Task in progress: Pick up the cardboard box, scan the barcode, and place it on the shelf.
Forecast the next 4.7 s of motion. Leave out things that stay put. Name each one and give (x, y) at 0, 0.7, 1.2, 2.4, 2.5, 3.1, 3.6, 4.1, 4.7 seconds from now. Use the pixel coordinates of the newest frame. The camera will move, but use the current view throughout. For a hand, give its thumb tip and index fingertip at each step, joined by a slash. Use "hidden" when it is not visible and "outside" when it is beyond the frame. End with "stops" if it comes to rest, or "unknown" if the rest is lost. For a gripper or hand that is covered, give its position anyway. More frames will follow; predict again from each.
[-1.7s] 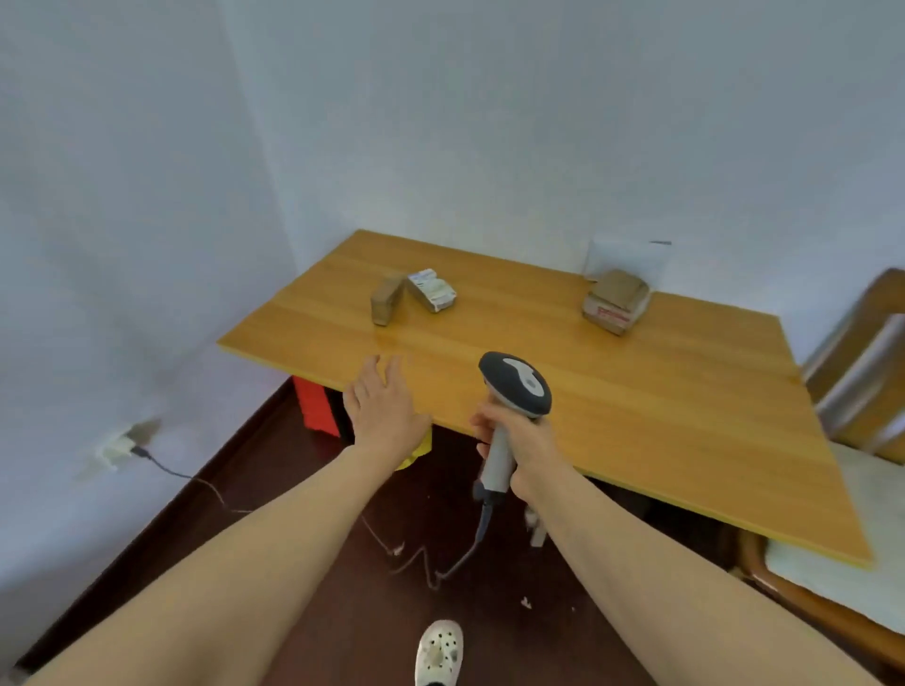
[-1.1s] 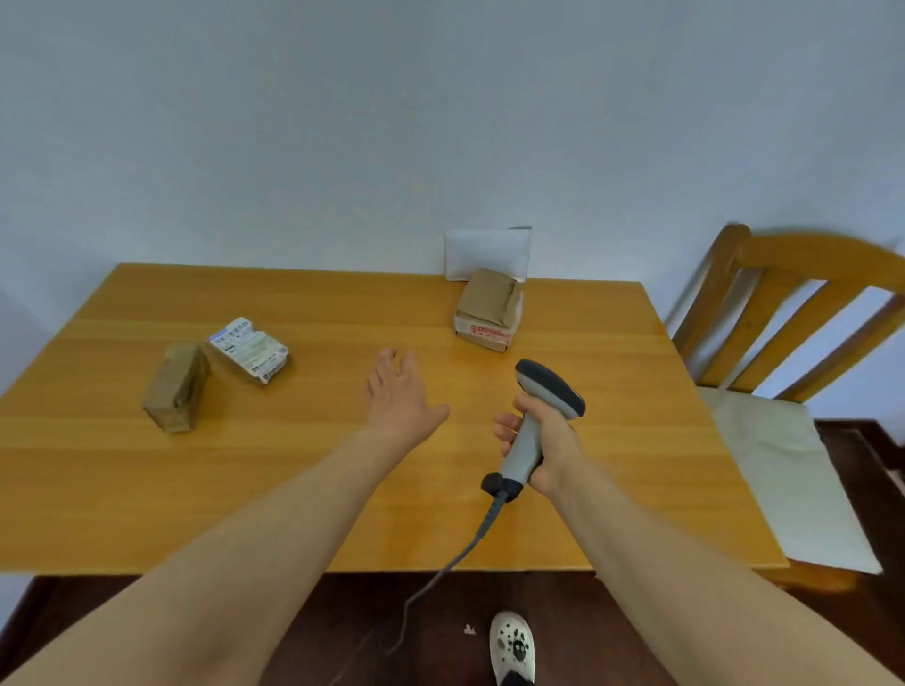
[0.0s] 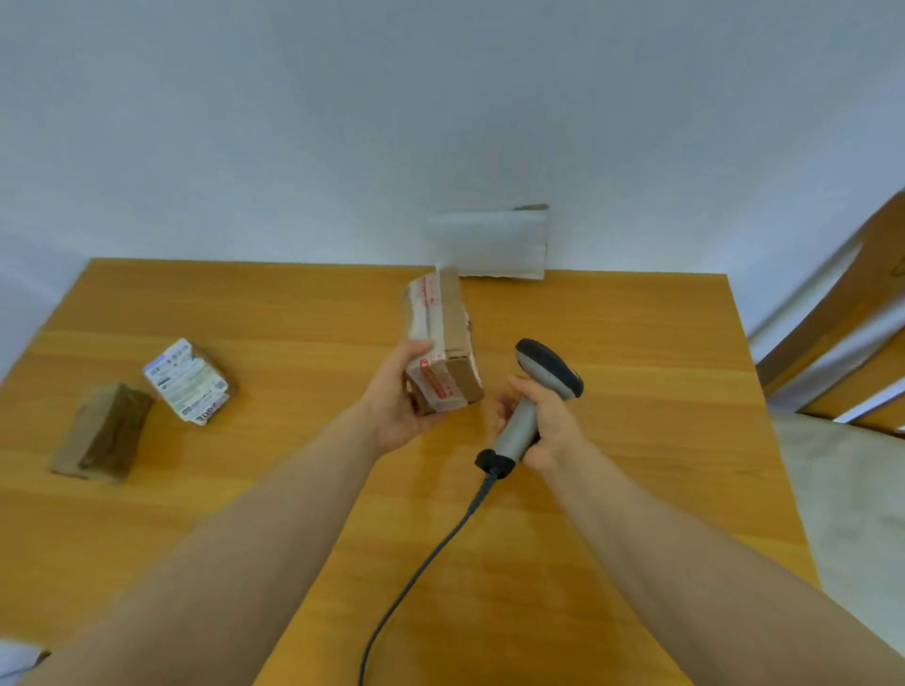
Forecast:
gray and black barcode scanner: (537, 393) (340, 441) (184, 492) outside outside hidden hidden hidden hidden
cardboard box with red and white tape: (443, 341) (227, 454) (112, 480) outside outside hidden hidden hidden hidden
left hand: (435, 348)/(448, 357) (182, 492)/(224, 469) (133, 527)/(110, 477) outside outside unknown
right hand: (499, 384)/(500, 391) (294, 464)/(308, 451) (152, 540)/(156, 537) outside outside unknown

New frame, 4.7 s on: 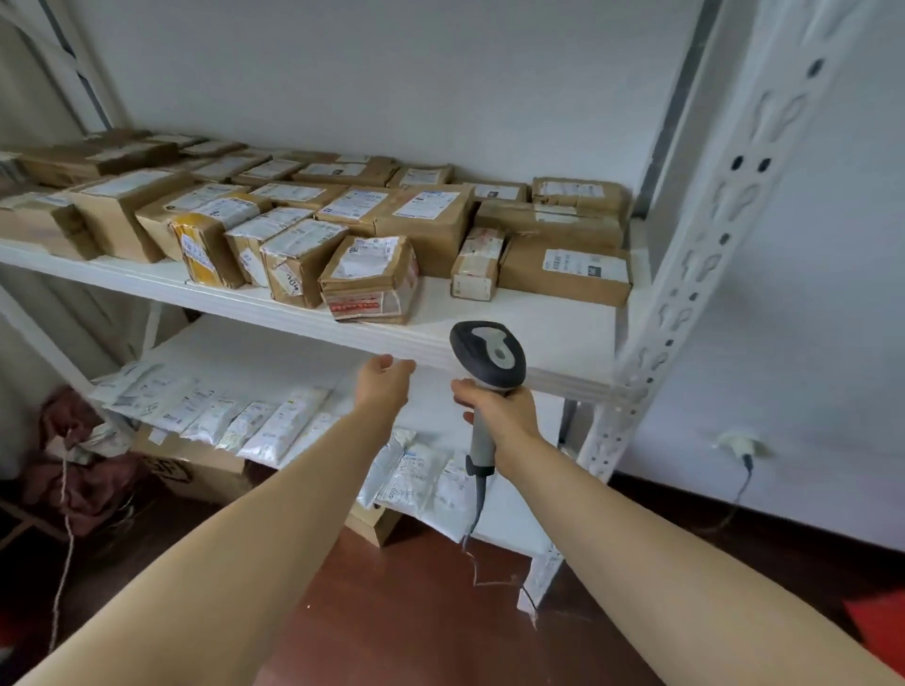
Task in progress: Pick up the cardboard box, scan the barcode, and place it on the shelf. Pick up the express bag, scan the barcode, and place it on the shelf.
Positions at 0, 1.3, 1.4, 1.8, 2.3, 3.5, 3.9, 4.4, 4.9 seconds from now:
gray and black barcode scanner: (488, 379) hidden hidden hidden hidden hidden hidden hidden outside

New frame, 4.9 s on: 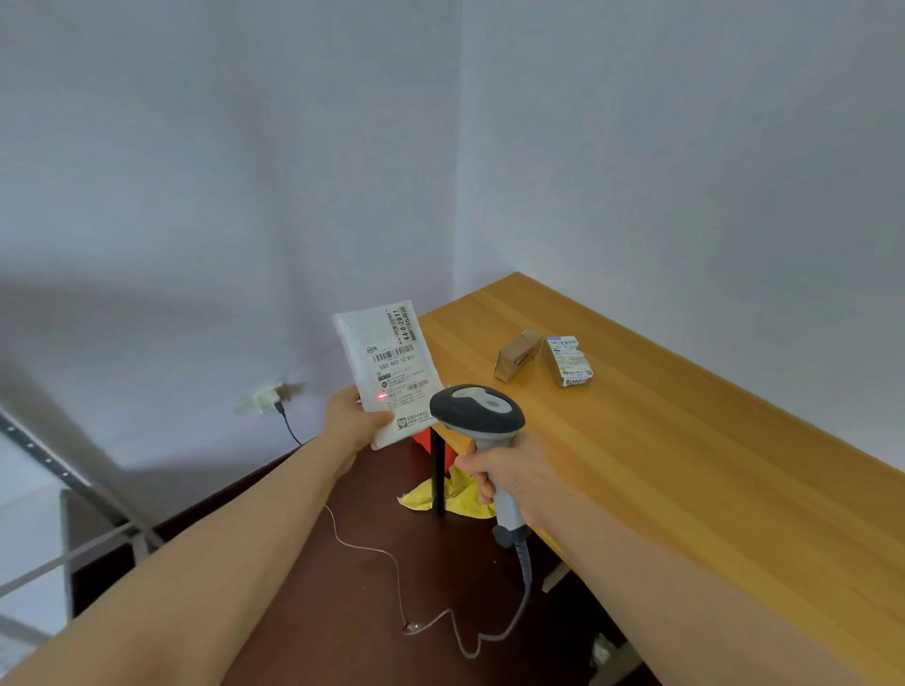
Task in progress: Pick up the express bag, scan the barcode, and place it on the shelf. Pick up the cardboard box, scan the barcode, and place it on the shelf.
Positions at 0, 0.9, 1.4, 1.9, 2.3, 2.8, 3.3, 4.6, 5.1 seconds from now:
gray and black barcode scanner: (486, 434) (404, 473) (381, 482) (234, 608) outside outside outside (644, 452) (668, 392)
flat white express bag: (389, 371) (288, 414) (264, 432) outside outside outside outside hidden hidden
left hand: (389, 420)/(383, 396) (289, 465)/(287, 441) (274, 481)/(268, 456) outside outside outside outside (543, 459)/(524, 440) (601, 363)/(549, 360)
right hand: (459, 466)/(474, 464) (380, 510)/(396, 512) (354, 521)/(368, 520) (206, 670)/(215, 645) outside outside outside (608, 448)/(611, 452) (640, 389)/(642, 392)

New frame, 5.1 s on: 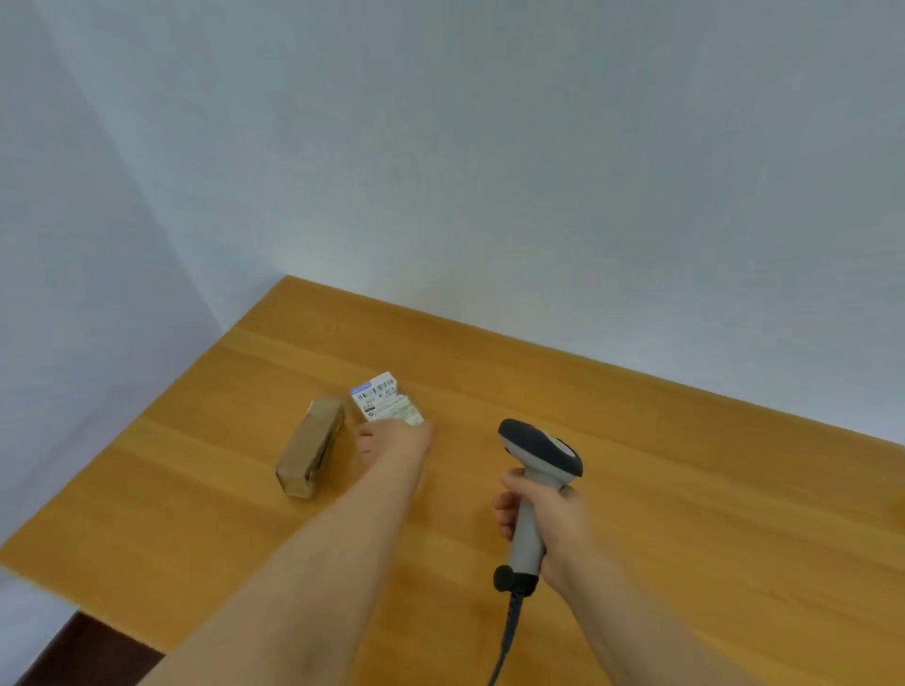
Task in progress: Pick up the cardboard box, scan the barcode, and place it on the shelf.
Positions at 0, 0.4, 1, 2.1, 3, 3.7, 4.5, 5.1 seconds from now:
gray and black barcode scanner: (537, 475) (525, 453) (561, 524) outside outside hidden hidden hidden
small box covered in white labels: (386, 403) (390, 391) (461, 559) outside outside hidden hidden hidden
left hand: (434, 420)/(361, 436) (437, 391)/(367, 418) (501, 503)/(483, 555) outside outside unknown
right hand: (500, 482)/(504, 488) (491, 460)/(494, 465) (501, 526)/(516, 519) outside outside unknown

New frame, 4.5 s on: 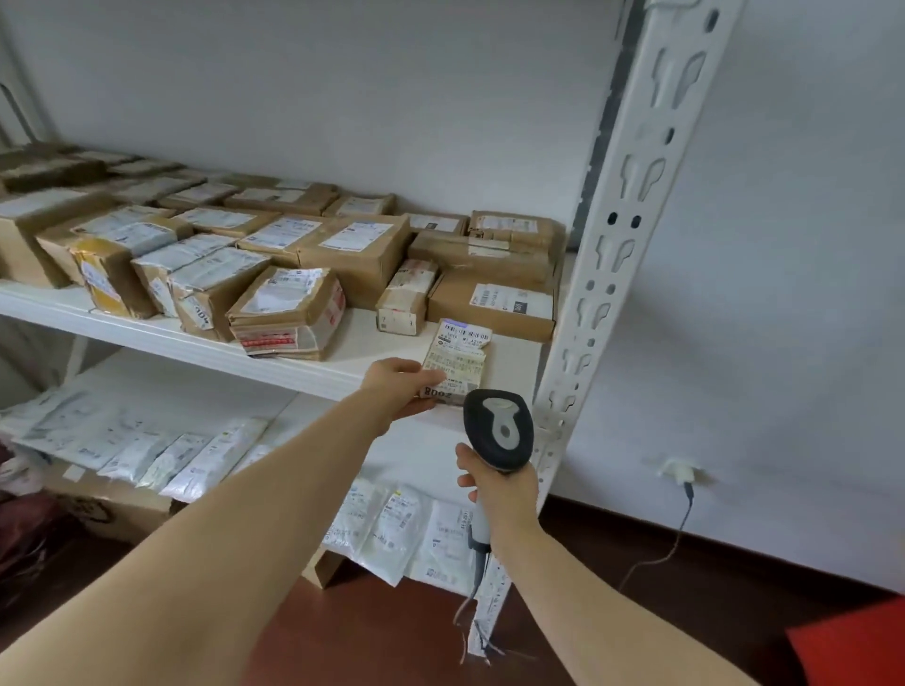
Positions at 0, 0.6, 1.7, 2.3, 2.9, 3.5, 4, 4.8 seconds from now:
gray and black barcode scanner: (495, 451) (715, 602) outside hidden outside outside outside outside
small box covered in white labels: (457, 359) (493, 362) stops
small narrow brown cardboard box: hidden hidden outside outside outside outside outside (690, 547)
left hand: (445, 373)/(423, 375) (557, 498)/(525, 471) outside outside outside outside outside (665, 591)/(617, 535)
right hand: (457, 450)/(466, 447) (667, 598)/(669, 598) outside outside outside outside outside outside

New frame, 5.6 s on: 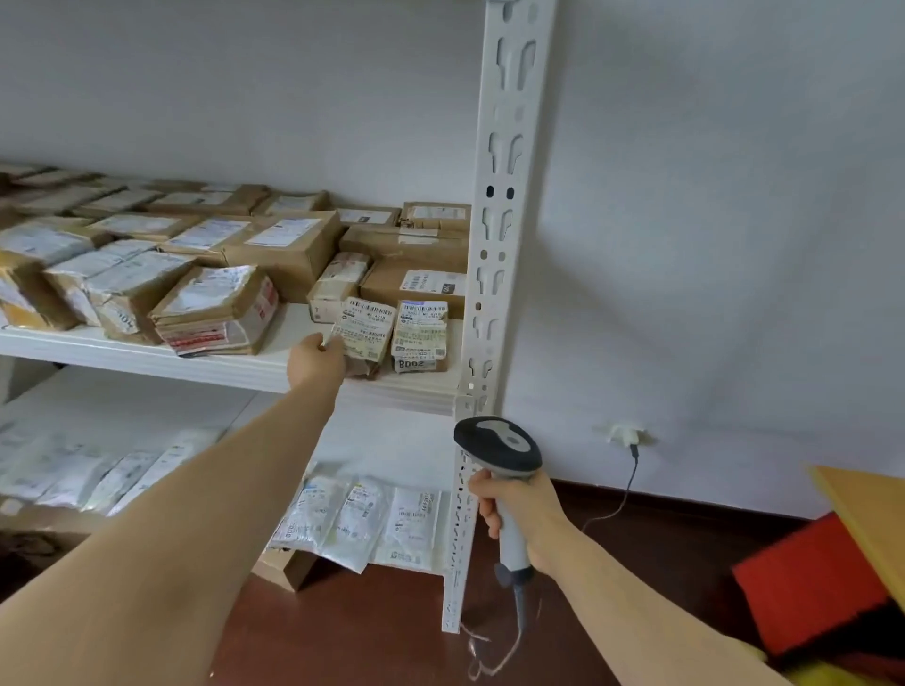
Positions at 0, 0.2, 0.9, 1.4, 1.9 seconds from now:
gray and black barcode scanner: (505, 470) (530, 486) outside outside outside
left hand: (333, 338)/(326, 340) (332, 370)/(302, 363) outside outside outside
right hand: (469, 493)/(477, 493) (493, 504)/(501, 508) outside outside outside

